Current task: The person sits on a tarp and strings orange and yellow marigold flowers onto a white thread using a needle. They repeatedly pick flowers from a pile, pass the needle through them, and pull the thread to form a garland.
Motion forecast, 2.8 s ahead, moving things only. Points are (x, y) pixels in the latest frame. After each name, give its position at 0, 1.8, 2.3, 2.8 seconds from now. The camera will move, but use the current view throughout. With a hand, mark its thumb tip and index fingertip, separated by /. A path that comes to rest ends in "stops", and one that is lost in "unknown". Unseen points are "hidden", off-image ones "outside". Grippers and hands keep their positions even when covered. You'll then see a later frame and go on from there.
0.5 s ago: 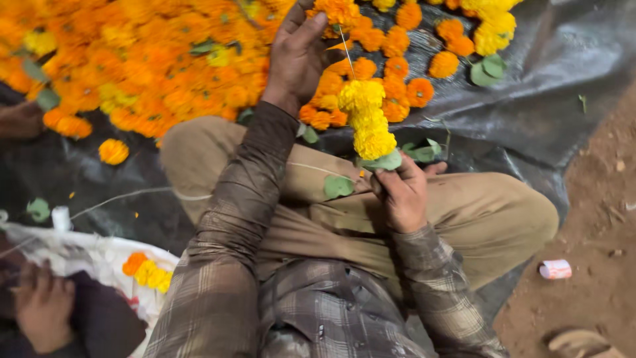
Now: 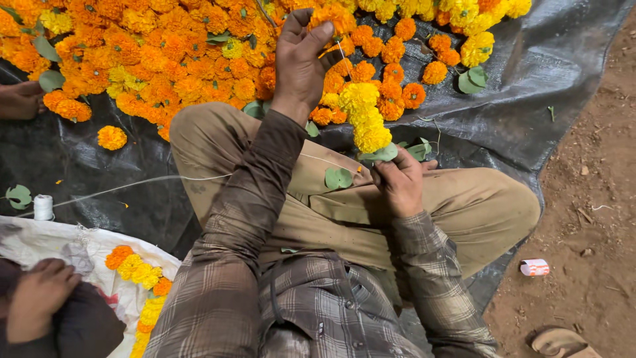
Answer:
marigold garland on needle and thread: (367, 121) (391, 121) (388, 117) (383, 113)
orange marigold flower: (333, 19) (390, 76) (382, 82) (379, 72)
right hand: (380, 159)/(375, 151) (390, 160)/(384, 147) (392, 153)/(388, 144) (385, 147)/(382, 139)

